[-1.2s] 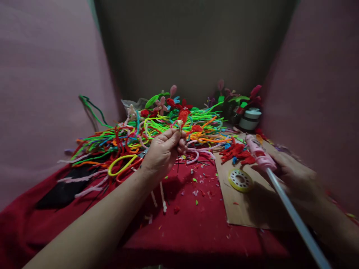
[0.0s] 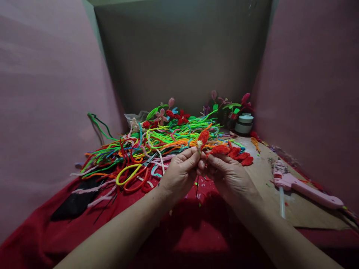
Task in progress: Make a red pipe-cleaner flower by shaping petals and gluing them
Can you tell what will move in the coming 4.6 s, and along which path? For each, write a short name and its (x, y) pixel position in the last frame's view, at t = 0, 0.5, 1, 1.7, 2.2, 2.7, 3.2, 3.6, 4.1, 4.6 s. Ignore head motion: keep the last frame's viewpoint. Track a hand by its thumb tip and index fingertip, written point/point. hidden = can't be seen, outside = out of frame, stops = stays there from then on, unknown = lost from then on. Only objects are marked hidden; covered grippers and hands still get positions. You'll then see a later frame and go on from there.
red pipe-cleaner flower on wire stem: (200, 144) (207, 146) (208, 148) (208, 151) (209, 156) (212, 158) (211, 156) (199, 146) (198, 143) (194, 147)
red pipe-cleaner petal: (220, 150) (226, 149) (224, 148) (221, 148) (221, 152) (224, 155) (222, 148) (208, 135) (204, 135) (199, 140)
red pipe-cleaner petal: hidden hidden hidden hidden hidden hidden hidden hidden (243, 157) (248, 149)
left hand: (204, 153)/(206, 158) (205, 155)/(208, 155) (204, 156)/(209, 151) (207, 160)/(205, 154) (207, 167)/(209, 166) (210, 169)/(205, 176) (209, 165)/(206, 170) (201, 154)/(199, 162) (199, 151)/(197, 158) (197, 152)/(199, 156)
right hand: (208, 156)/(207, 155) (210, 159)/(209, 162) (207, 156)/(205, 160) (205, 160)/(207, 160) (206, 166)/(206, 163) (208, 168)/(209, 167) (210, 165)/(212, 166) (239, 148)/(235, 144) (250, 156)/(247, 154) (248, 152)/(246, 151)

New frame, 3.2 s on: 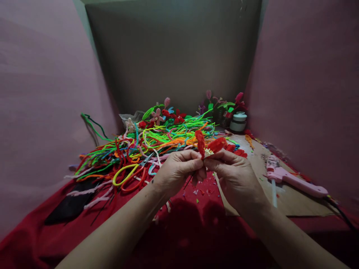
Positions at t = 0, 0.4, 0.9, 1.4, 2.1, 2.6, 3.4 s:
red pipe-cleaner flower on wire stem: (206, 152) (194, 143) (193, 141) (190, 145) (201, 146) (193, 141) (188, 137)
red pipe-cleaner petal: (217, 145) (202, 133) (199, 133) (195, 138) (209, 141) (200, 137) (196, 133)
red pipe-cleaner petal: hidden hidden (237, 154) (241, 146) (220, 156) (214, 150) (214, 150)
left hand: (205, 161)/(202, 166) (197, 150)/(195, 159) (195, 149)/(193, 155) (193, 150)/(195, 154) (202, 156)/(205, 161) (194, 150)/(195, 154) (189, 147)/(188, 153)
right hand: (205, 161)/(207, 162) (232, 144)/(229, 141) (243, 152)/(241, 151) (241, 148)/(239, 147) (228, 161)/(228, 153) (288, 170)/(282, 170) unknown

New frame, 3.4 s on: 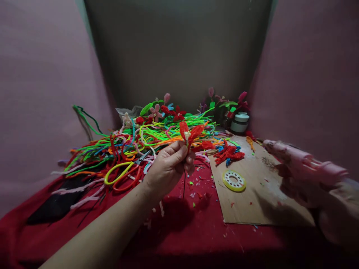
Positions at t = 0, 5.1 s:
red pipe-cleaner flower on wire stem: (187, 137) (178, 132)
red pipe-cleaner petal: (196, 132) (187, 126)
left hand: (188, 147)/(186, 154) (183, 143)/(181, 147)

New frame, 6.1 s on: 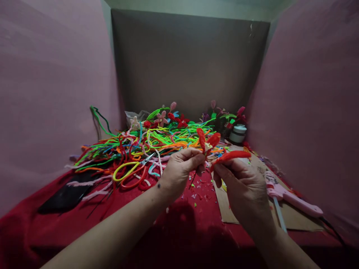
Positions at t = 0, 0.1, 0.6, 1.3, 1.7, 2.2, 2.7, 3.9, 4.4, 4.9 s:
red pipe-cleaner flower on wire stem: (206, 146) (210, 149) (211, 150) (212, 153) (213, 156) (213, 155) (217, 161) (212, 158) (197, 147) (192, 144)
red pipe-cleaner petal: (214, 140) (218, 141) (216, 142) (216, 144) (216, 147) (218, 147) (220, 152) (214, 147) (198, 139) (194, 137)
red pipe-cleaner petal: (233, 155) (228, 154) (225, 152) (227, 155) (227, 155) (226, 154) (231, 159) (225, 155) (205, 143) (199, 140)
red pipe-cleaner petal: hidden hidden hidden hidden hidden hidden hidden hidden (230, 155) (232, 138)
left hand: (206, 155)/(206, 163) (208, 157)/(207, 164) (208, 159)/(206, 165) (210, 161)/(208, 168) (211, 168)/(206, 170) (212, 168)/(207, 169) (216, 175)/(209, 176) (213, 167)/(207, 174) (201, 155)/(195, 161) (196, 152)/(193, 158)
right hand: (216, 165)/(214, 169) (213, 166)/(212, 170) (210, 163)/(210, 166) (211, 162)/(211, 165) (211, 166)/(213, 167) (216, 168)/(214, 164) (216, 169)/(216, 169) (224, 173)/(216, 168) (229, 150)/(229, 153) (233, 140)/(230, 140)

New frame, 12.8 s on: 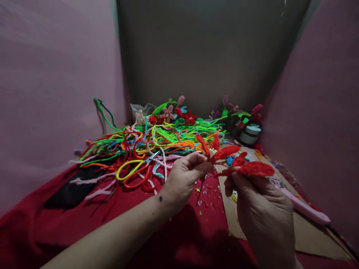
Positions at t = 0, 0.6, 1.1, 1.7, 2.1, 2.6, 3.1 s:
red pipe-cleaner flower on wire stem: (212, 153) (218, 158) (217, 158) (213, 157) (218, 160) (220, 162) (209, 150)
red pipe-cleaner petal: (254, 170) (236, 159) (233, 158) (226, 154) (227, 156) (225, 159) (211, 145)
left hand: (214, 164)/(211, 169) (216, 168)/(212, 170) (216, 170)/(210, 173) (216, 172)/(205, 172) (219, 179)/(210, 174) (220, 177)/(218, 183) (215, 167)/(207, 167)
right hand: (230, 171)/(230, 170) (219, 172)/(219, 171) (216, 170)/(218, 170) (213, 170)/(215, 169) (216, 172)/(219, 175) (220, 173)/(220, 180) (257, 155)/(252, 153)

